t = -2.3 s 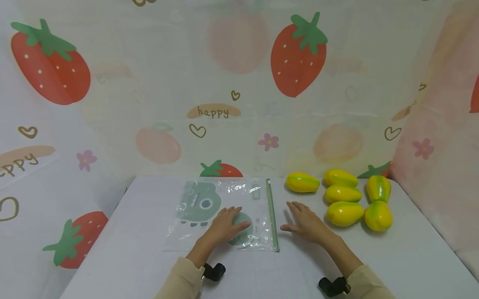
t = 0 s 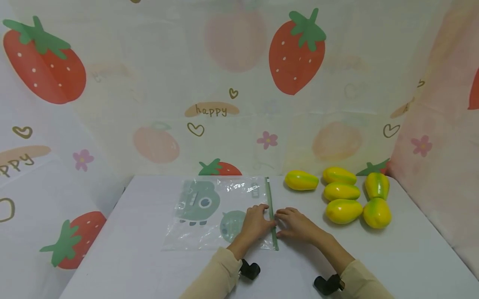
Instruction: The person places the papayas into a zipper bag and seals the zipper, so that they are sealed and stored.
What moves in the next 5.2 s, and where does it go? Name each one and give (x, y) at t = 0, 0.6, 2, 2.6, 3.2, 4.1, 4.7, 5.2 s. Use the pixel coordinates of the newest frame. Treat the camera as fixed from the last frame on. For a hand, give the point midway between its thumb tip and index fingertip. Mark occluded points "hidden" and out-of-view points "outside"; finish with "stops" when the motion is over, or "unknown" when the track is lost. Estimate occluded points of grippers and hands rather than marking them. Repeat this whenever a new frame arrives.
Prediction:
left hand: (267, 210) (267, 211) (265, 216) (266, 219) (264, 219) (263, 216) (260, 215) (253, 218)

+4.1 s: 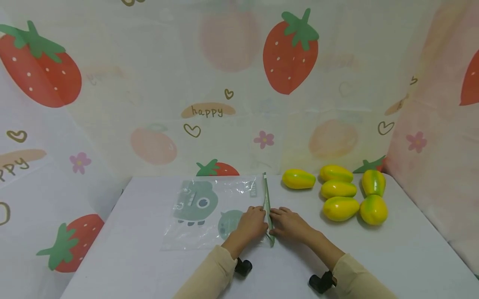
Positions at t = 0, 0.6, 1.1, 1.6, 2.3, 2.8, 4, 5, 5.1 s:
left hand: (260, 215) (258, 214) (251, 217) stops
right hand: (265, 218) (265, 218) (265, 218) (264, 217) (275, 194) (284, 180) (285, 175) stops

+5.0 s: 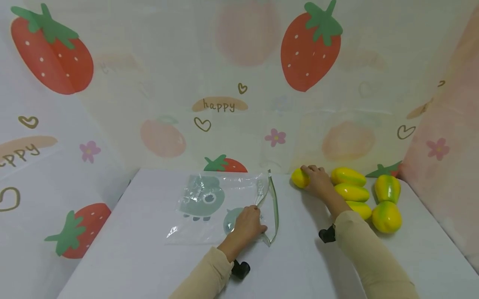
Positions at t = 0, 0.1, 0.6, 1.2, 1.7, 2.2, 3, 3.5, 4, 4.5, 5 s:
yellow-green papaya: (305, 179) (305, 179) (305, 178) (305, 180) (305, 186) (301, 193) (288, 199) (280, 200) (278, 203) stops
left hand: (258, 218) (258, 218) (258, 218) (258, 217) (259, 214) (260, 213) (262, 213) (263, 214) (262, 213) (262, 211) (261, 207)
right hand: (296, 175) (296, 175) (296, 174) (297, 175) (297, 180) (292, 184) (281, 188) (274, 189) (272, 191) stops

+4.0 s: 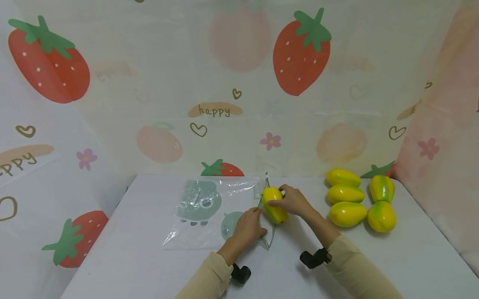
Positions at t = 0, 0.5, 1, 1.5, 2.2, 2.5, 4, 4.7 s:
yellow-green papaya: (275, 205) (275, 206) (273, 205) (273, 205) (273, 205) (273, 205) (267, 201) (263, 197)
left hand: (260, 216) (259, 214) (258, 210) (255, 212) (255, 210) (255, 207) (257, 202) (258, 203)

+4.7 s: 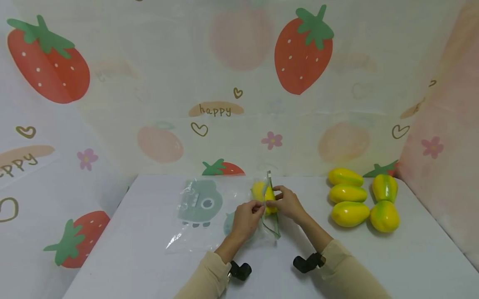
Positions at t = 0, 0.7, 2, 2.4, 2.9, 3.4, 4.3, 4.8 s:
yellow-green papaya: (264, 197) (261, 191) (254, 192) stops
right hand: (265, 192) (265, 188) (266, 192) (273, 191) (288, 191) (300, 191) (320, 195) (330, 201)

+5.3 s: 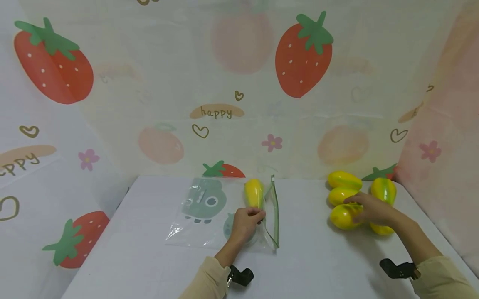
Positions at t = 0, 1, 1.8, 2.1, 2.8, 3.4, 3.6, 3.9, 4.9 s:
yellow-green papaya: (349, 217) (348, 217) (345, 217) (346, 218) (345, 217) (342, 216) (340, 215) (336, 214) (319, 207)
right hand: (337, 210) (337, 212) (335, 212) (335, 211) (334, 211) (333, 210) (331, 209) (326, 207) (309, 200)

